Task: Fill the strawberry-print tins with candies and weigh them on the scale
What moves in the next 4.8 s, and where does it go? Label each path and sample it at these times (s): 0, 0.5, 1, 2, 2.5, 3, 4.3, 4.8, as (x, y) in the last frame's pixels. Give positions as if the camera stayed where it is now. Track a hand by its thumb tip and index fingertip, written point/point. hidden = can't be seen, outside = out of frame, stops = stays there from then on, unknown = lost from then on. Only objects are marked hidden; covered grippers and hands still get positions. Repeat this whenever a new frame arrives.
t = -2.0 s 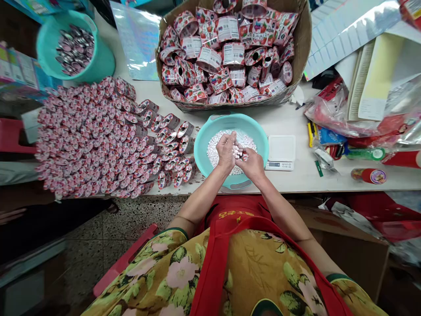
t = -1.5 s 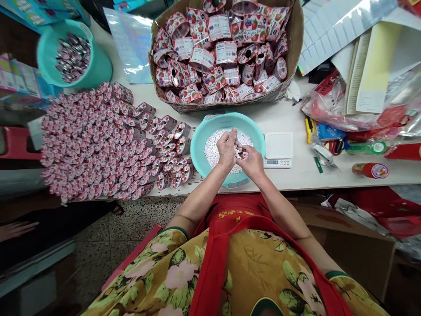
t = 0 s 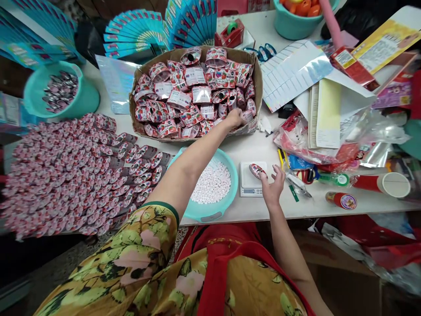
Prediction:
strawberry-print tin: (245, 117) (232, 175) (222, 179) (203, 186) (205, 183) (210, 182) (283, 210) (287, 208)
left hand: (245, 125)/(241, 117) (220, 173)/(222, 166) (223, 197)/(224, 194) (187, 169)/(189, 174) (190, 162)/(193, 172) (199, 165)/(201, 175) (260, 175)/(258, 174) (265, 181)/(260, 172)
right hand: (262, 174)/(272, 166) (230, 179)/(237, 169) (216, 182)/(228, 172) (198, 189)/(201, 182) (201, 188)/(206, 172) (202, 188)/(208, 173) (275, 208)/(286, 204) (280, 206)/(289, 203)

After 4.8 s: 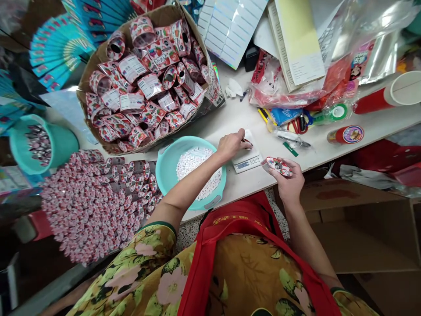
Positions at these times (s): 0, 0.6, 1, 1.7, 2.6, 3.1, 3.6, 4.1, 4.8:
strawberry-print tin: (245, 143) (240, 144) (226, 135) (153, 161) (148, 163) stops
strawberry-print tin: (278, 167) (278, 171) (258, 154) (235, 146) stops
strawberry-print tin: hidden hidden hidden (177, 105) (196, 148) (205, 168) (206, 172) (193, 185) (197, 180)
left hand: (252, 148)/(242, 141) (206, 149)/(204, 153) (225, 140)/(227, 142) (154, 162)/(155, 163) (200, 179)/(192, 173) (218, 180)/(217, 175) unknown
right hand: (270, 168)/(281, 161) (271, 171)/(284, 163) (252, 156)/(266, 146) (169, 111)/(172, 101) unknown

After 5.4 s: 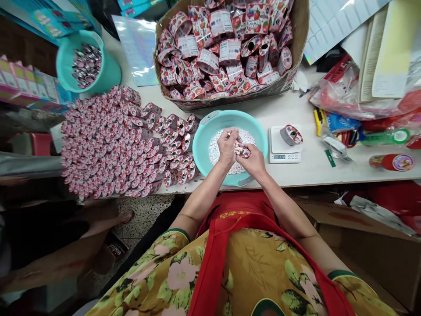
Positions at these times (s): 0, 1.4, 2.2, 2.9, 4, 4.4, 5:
strawberry-print tin: (243, 151) (244, 152) (334, 160) (334, 148) (334, 169) (335, 168) (327, 170)
left hand: (237, 125)/(234, 134) (230, 139)/(229, 141) (289, 140)/(290, 139) (286, 139)/(288, 141) (289, 134)/(292, 137) (285, 125)/(290, 125) (243, 164)/(244, 163)
right hand: (236, 156)/(239, 147) (239, 157)/(240, 146) (324, 160)/(334, 156) (329, 147)/(340, 145) (328, 168)/(336, 167) (329, 167)/(336, 167) (321, 168)/(330, 167)

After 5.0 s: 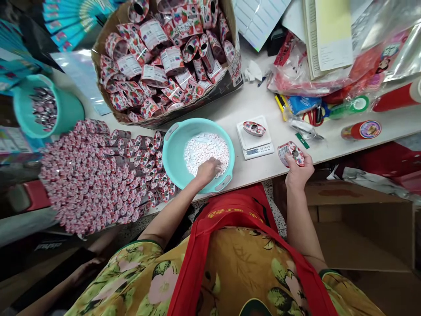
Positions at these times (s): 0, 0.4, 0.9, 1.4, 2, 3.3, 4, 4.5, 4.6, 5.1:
strawberry-print tin: (254, 128) (259, 126) (116, 134) (125, 133) hidden hidden hidden hidden hidden hidden
strawberry-print tin: (291, 154) (280, 142) (256, 128) (256, 128) (257, 130) (175, 144) (125, 117) (117, 124) stops
strawberry-print tin: hidden hidden hidden hidden hidden hidden (177, 106) (210, 115) (220, 118) (222, 150)
left hand: (217, 167)/(219, 165) (257, 125)/(260, 123) (116, 141)/(112, 132) (127, 138)/(126, 134) (248, 118)/(250, 114) (168, 150)/(173, 150) (122, 116)/(124, 116) (177, 149)/(180, 148) (205, 154)/(204, 146) (211, 167)/(210, 160)
right hand: (285, 154)/(297, 150) (274, 143)/(286, 137) (259, 137)/(277, 125) (280, 152)/(288, 148) (251, 140)/(265, 133) (190, 155)/(192, 138) (178, 113)/(175, 106) unknown

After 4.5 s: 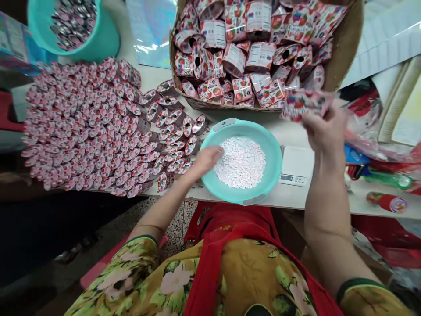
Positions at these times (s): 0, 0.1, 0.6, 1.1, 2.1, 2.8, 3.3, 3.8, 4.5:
strawberry-print tin: (283, 136) (297, 145) (272, 172) (273, 173) (245, 175) (249, 170) (248, 172) (252, 174) (262, 175)
left hand: (220, 147)/(221, 146) (243, 163)/(244, 155) (243, 178)/(242, 170) (260, 183)/(257, 180) (241, 152)/(240, 160) (247, 145)/(243, 156) (247, 145)/(247, 158) (253, 145)/(254, 158) (249, 147)/(251, 162)

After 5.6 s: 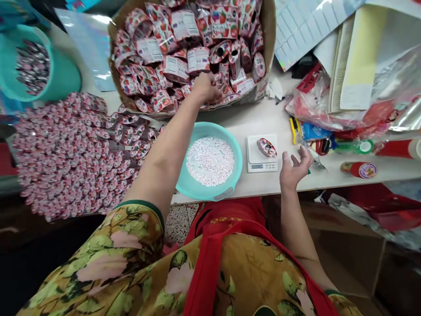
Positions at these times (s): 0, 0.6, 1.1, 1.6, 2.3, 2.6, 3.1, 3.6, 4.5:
strawberry-print tin: hidden (225, 179) (226, 170) (214, 169) (207, 170) (208, 168) (213, 167) (215, 168) (220, 168)
right hand: (286, 154)/(301, 145) (222, 185)/(231, 175) (220, 177)/(231, 170) (213, 177)/(212, 165) (202, 175)/(205, 166) (204, 173)/(205, 164) (207, 172)/(210, 163) (207, 172)/(210, 162) (210, 172)/(212, 164)

